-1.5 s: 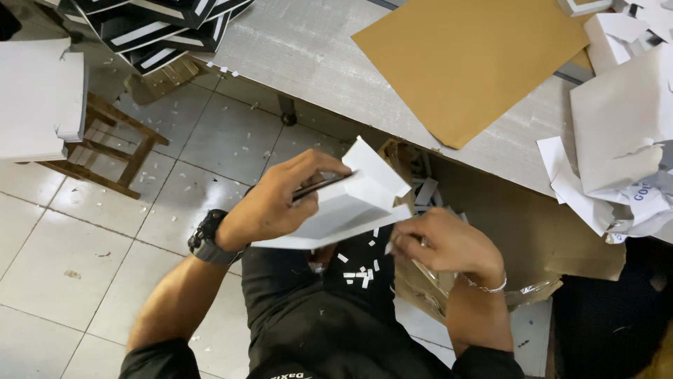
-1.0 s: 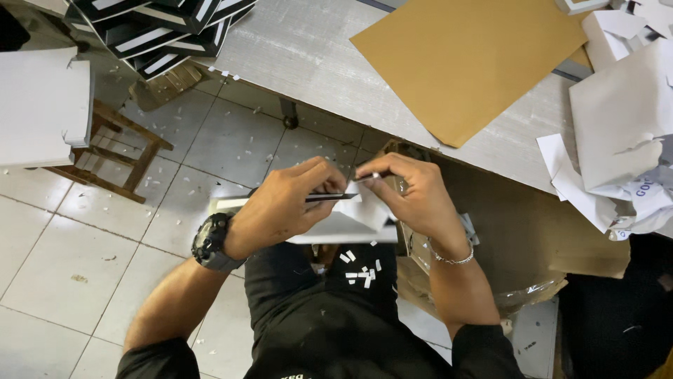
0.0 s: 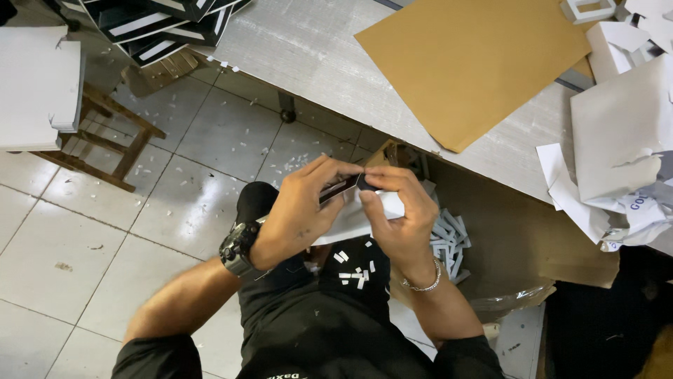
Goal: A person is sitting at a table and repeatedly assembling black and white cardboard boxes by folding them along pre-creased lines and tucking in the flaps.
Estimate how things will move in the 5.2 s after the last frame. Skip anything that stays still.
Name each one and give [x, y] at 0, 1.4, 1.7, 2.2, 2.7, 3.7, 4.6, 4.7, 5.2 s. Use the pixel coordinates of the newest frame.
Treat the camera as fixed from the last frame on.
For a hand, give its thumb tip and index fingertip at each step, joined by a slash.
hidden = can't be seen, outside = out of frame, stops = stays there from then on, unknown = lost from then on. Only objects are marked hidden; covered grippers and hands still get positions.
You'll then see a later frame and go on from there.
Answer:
black and white folded cardboard box: [347, 211] [339, 213] [338, 213] [325, 210] [333, 233] [358, 224] [369, 239] [369, 238] [369, 229]
left hand: [342, 191]/[364, 168] [366, 216]/[369, 200] [367, 218]/[371, 203] [362, 206]/[369, 201] [331, 170]/[335, 169] [379, 189]/[396, 170] [374, 175]/[383, 161] stops
right hand: [363, 187]/[367, 180] [371, 216]/[375, 197] [374, 219]/[377, 199] [370, 212]/[376, 202] [350, 208]/[353, 177] [400, 183]/[402, 174] [392, 164]/[393, 162] stops

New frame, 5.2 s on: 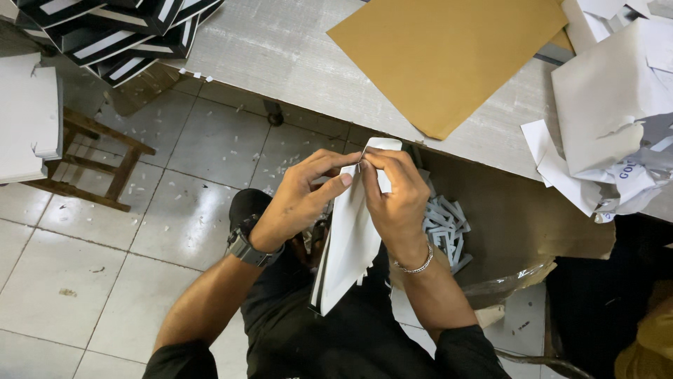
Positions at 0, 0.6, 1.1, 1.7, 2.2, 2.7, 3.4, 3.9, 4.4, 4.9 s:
black and white folded cardboard box: [352, 226] [330, 203] [357, 224] [363, 212] [361, 215] [358, 220] [344, 222] [344, 223] [345, 246] [346, 251]
left hand: [351, 176]/[357, 157] [312, 152]/[324, 137] [352, 182]/[364, 176] [361, 201]/[356, 189] [361, 203]/[362, 195] [364, 210]/[368, 208] [351, 209]/[355, 204] [350, 207]/[353, 202] [357, 205]/[359, 195] [355, 202]/[361, 197]
right hand: [364, 157]/[364, 157] [407, 177]/[412, 191] [382, 168]/[376, 166] [378, 175]/[373, 174] [376, 179]/[371, 177] [379, 196]/[370, 187] [364, 203]/[358, 187] [360, 203]/[357, 188] [357, 198]/[356, 187] [354, 189]/[358, 189]

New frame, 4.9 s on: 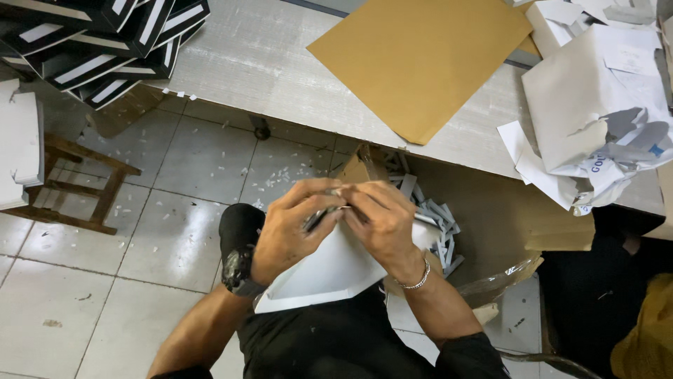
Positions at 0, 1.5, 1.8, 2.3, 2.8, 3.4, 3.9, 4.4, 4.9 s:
black and white folded cardboard box: [334, 258] [303, 216] [260, 210] [264, 11] outside outside hidden hidden hidden
left hand: [340, 208]/[345, 203] [253, 215]/[244, 205] [196, 305]/[208, 253] [258, 236]/[248, 221] [251, 234]/[244, 220] [250, 232]/[245, 221] [291, 184]/[293, 171] [447, 142]/[455, 120] [460, 153]/[472, 121]
right hand: [338, 197]/[342, 196] [365, 224]/[356, 199] [350, 235]/[346, 225] [371, 107]/[385, 85] outside outside [387, 121]/[400, 96] [477, 141]/[493, 123] [556, 167]/[574, 155]

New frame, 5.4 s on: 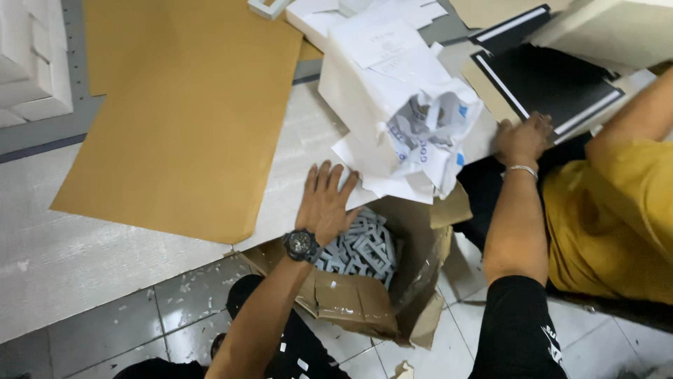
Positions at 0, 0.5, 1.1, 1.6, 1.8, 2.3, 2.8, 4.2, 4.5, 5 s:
flat black box blank with white strips: [542, 79] [523, 97] [518, 98] [552, 72] [563, 48] [162, 164] [156, 223] [146, 198] [139, 200] [145, 207]
left hand: [362, 209]/[357, 172] [362, 212]/[357, 176] [362, 213]/[357, 176] [364, 213]/[357, 177] [367, 214]/[357, 179] [108, 247]/[168, 203] [112, 287]/[103, 267] [148, 257]/[131, 222] [144, 262]/[143, 233] [162, 259]/[148, 229]
right hand: [503, 122]/[536, 114] [470, 139]/[490, 134] [472, 145]/[481, 136] [555, 107]/[556, 93] [582, 85]/[591, 51] [288, 257]/[269, 245] [251, 272]/[232, 262] [200, 239]/[199, 202] [194, 248]/[164, 222] [207, 271]/[193, 237]

